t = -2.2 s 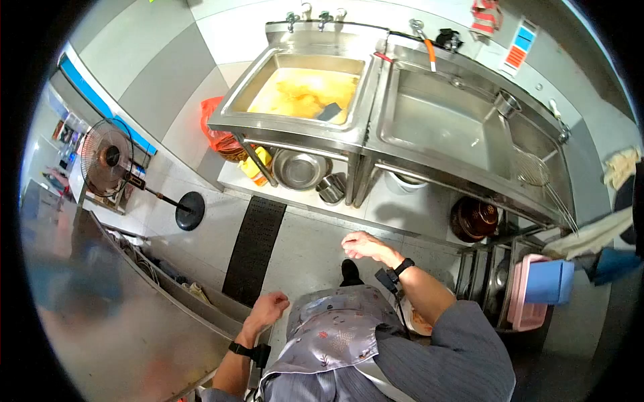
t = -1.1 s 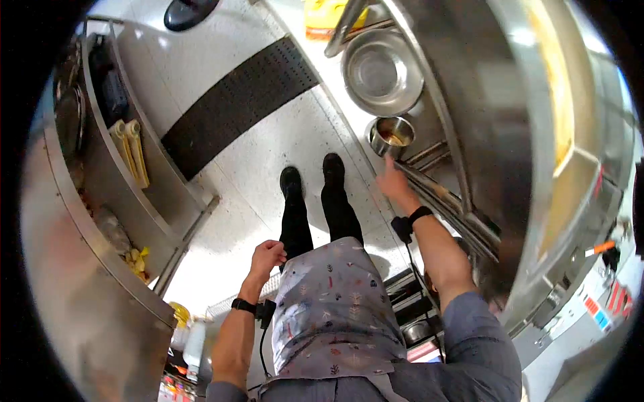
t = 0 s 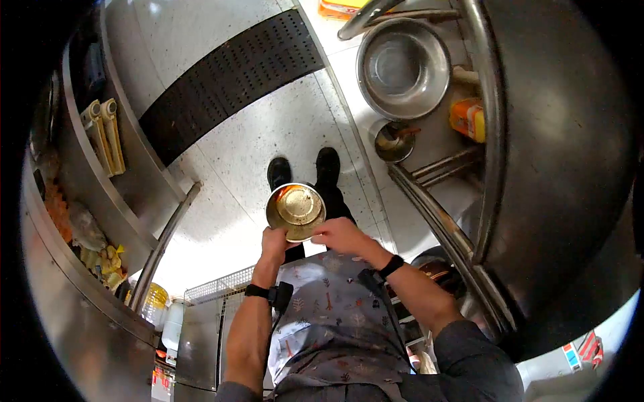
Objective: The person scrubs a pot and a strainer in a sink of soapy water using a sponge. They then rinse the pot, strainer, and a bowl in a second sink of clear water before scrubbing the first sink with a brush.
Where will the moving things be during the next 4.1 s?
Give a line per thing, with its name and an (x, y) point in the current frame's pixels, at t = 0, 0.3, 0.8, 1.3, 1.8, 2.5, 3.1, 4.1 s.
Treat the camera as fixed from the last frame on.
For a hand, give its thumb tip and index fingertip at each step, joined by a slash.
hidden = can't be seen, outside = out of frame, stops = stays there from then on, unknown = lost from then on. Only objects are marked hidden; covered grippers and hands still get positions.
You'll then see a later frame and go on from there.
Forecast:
larger steel pot with oily residue: (296, 211) (279, 196) (269, 184) (223, 235) hidden hidden hidden hidden
small steel pot with yellow sticker: (391, 141) (391, 141) (382, 142) (333, 216) hidden (633, 261) (625, 235) (623, 202)
wooden-handled basting brush: (404, 134) (404, 134) (401, 139) (328, 179) hidden (617, 217) (605, 205) (604, 158)
left hand: (289, 221)/(289, 219) (271, 209)/(274, 208) (267, 196)/(271, 194) (220, 244)/(223, 231) unknown
right hand: (318, 231)/(316, 221) (362, 162)/(371, 151) (370, 157)/(378, 160) (340, 230)/(346, 229) outside (622, 246)/(608, 248) (611, 210)/(598, 215) (576, 236)/(573, 223)

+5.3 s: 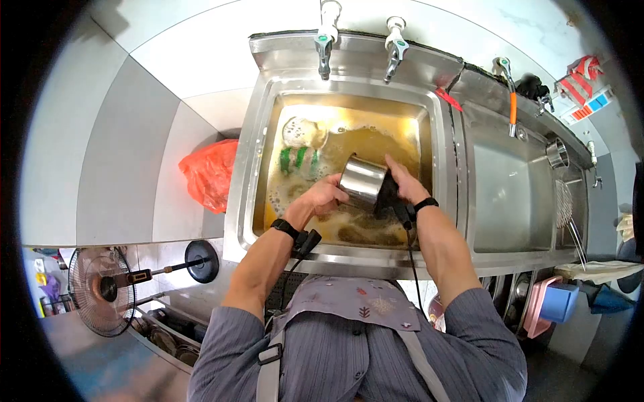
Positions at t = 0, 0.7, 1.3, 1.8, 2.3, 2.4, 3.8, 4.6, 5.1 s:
small steel pot with yellow sticker: (363, 182) (358, 180) (363, 163) (362, 165) (363, 175) (365, 177) (362, 199) (373, 153) (370, 185)
dark gray scouring cloth: (388, 195) (381, 173) (376, 200) (379, 169) (383, 184) (385, 181) (373, 173) (361, 208) (359, 224)
left hand: (348, 198)/(358, 184) (369, 197)/(373, 190) (371, 179)/(375, 169) (345, 149)/(373, 156) (340, 149)/(363, 154) (339, 146)/(362, 155) (356, 159)/(355, 176) (381, 174)/(380, 174) (367, 212)/(374, 201)
right hand: (383, 151)/(388, 158) (353, 175)/(357, 160) (394, 153)/(384, 160) (356, 184)/(363, 164) (383, 153)/(379, 144) (386, 152)/(381, 145) (379, 157)/(366, 157) (383, 161)/(362, 172) (396, 180)/(402, 172)

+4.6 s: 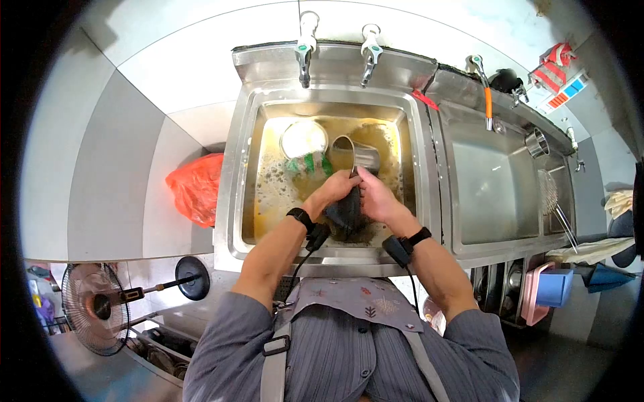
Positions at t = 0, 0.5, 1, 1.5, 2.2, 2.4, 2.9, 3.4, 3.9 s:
small steel pot with yellow sticker: (354, 156) (354, 188) (365, 174) (359, 139) (300, 163) (280, 165) (263, 166) (311, 174) (331, 177)
dark gray scouring cloth: (346, 209) (340, 233) stops
green striped sponge: (308, 164) (308, 164) (308, 164) (308, 164) (309, 178) (309, 182) (309, 188) (354, 178) hidden
left hand: (363, 175)/(362, 176) (353, 213)/(359, 203) (326, 206)/(323, 204) (317, 196)/(316, 191) (291, 181)/(294, 173) (272, 186)/(274, 178) (263, 185)/(265, 176) (288, 186)/(280, 167) (310, 183)/(310, 155)
right hand: (364, 162)/(345, 175) (379, 181)/(384, 173) (382, 181)/(392, 166) (387, 155)/(397, 123) (324, 173)/(319, 162) (320, 182)/(310, 159) (313, 174)/(309, 169) (361, 156)/(362, 154) (373, 198)/(377, 198)

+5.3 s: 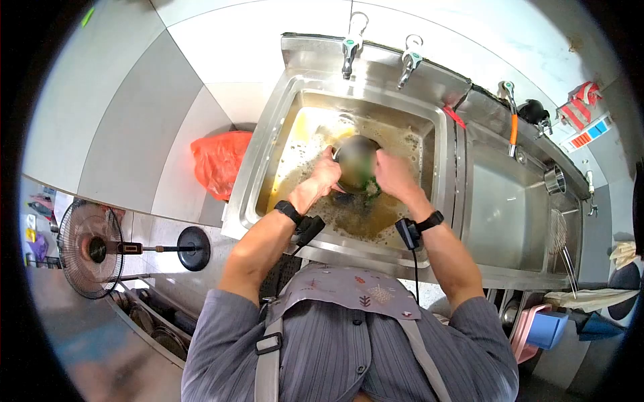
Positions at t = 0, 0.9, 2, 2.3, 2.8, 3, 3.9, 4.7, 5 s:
small steel pot with yellow sticker: (357, 164) (362, 164) (350, 158) (349, 167) (355, 158) (355, 165) (357, 155) (366, 176) (365, 171)
green striped sponge: (369, 186) (360, 171) (329, 180) (344, 180) (336, 180) (350, 177) (343, 182) hidden hidden
left hand: (340, 165)/(333, 144) (345, 156)/(341, 143) (334, 152)/(334, 154) (334, 156)/(333, 157) (338, 156)/(331, 144) (341, 155)/(335, 144) (348, 152)/(330, 144) (356, 158)/(348, 156) (353, 151)/(347, 151)
right hand: (372, 163)/(375, 156) (370, 185)/(368, 175) (338, 177)/(340, 176) (361, 190)/(359, 187) (344, 180)/(346, 178) (363, 188)/(361, 185) (350, 181)/(349, 179) (361, 177)/(365, 178) (348, 175)/(336, 171)

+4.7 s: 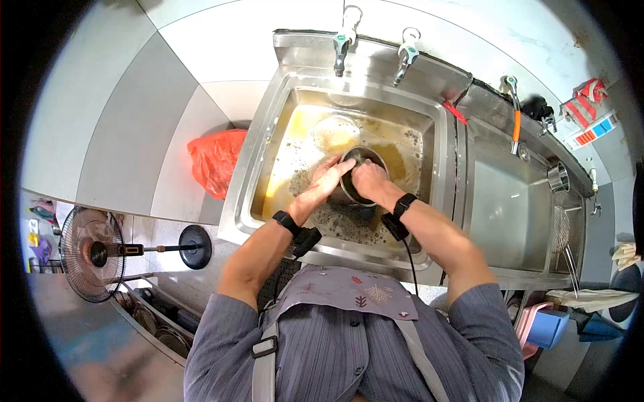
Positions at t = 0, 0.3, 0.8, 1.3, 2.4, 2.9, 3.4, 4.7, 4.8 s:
small steel pot with yellow sticker: (362, 176) (361, 171) (365, 180) (366, 181) (363, 179) (368, 179) (370, 185) (370, 191) (367, 191)
left hand: (351, 158)/(344, 155) (347, 151)/(343, 151) (352, 157)/(349, 157) (352, 159)/(353, 162) (351, 158)/(344, 151) (352, 157)/(345, 155) (356, 160)/(353, 160) (362, 167)/(356, 161) (361, 166)/(354, 161)
right hand: (357, 177)/(362, 177) (344, 175)/(332, 171) (356, 181)/(351, 176) (368, 190)/(366, 190) (368, 195)/(363, 193) (355, 186)/(340, 179) (359, 185)/(345, 171) (364, 206)/(351, 201) (363, 201)/(350, 193)

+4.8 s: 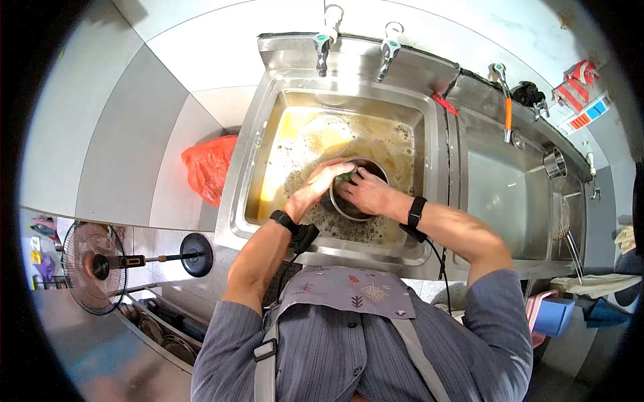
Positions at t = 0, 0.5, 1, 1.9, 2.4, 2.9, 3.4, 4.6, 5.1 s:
small steel pot with yellow sticker: (359, 189) (367, 181) (363, 181) (367, 178) (365, 184) (340, 159) (369, 153) (370, 143) (367, 152)
green striped sponge: (345, 179) (361, 170) (357, 159) (355, 167) (346, 194) (366, 209) stops
left hand: (351, 164)/(344, 159) (358, 164)/(354, 150) (348, 157)/(350, 152) (349, 158)/(349, 156) (354, 165)/(351, 154) (331, 147)/(324, 128) (347, 164)/(344, 150) (337, 160)/(339, 140) (334, 156)/(334, 138)
right hand: (355, 199)/(343, 192) (360, 192)/(363, 191) (350, 163)/(346, 160) (366, 183)/(371, 177) (346, 192)/(346, 193) (367, 212)/(375, 207) (386, 160)/(392, 152) (399, 156)/(413, 125) (393, 168)/(397, 149)

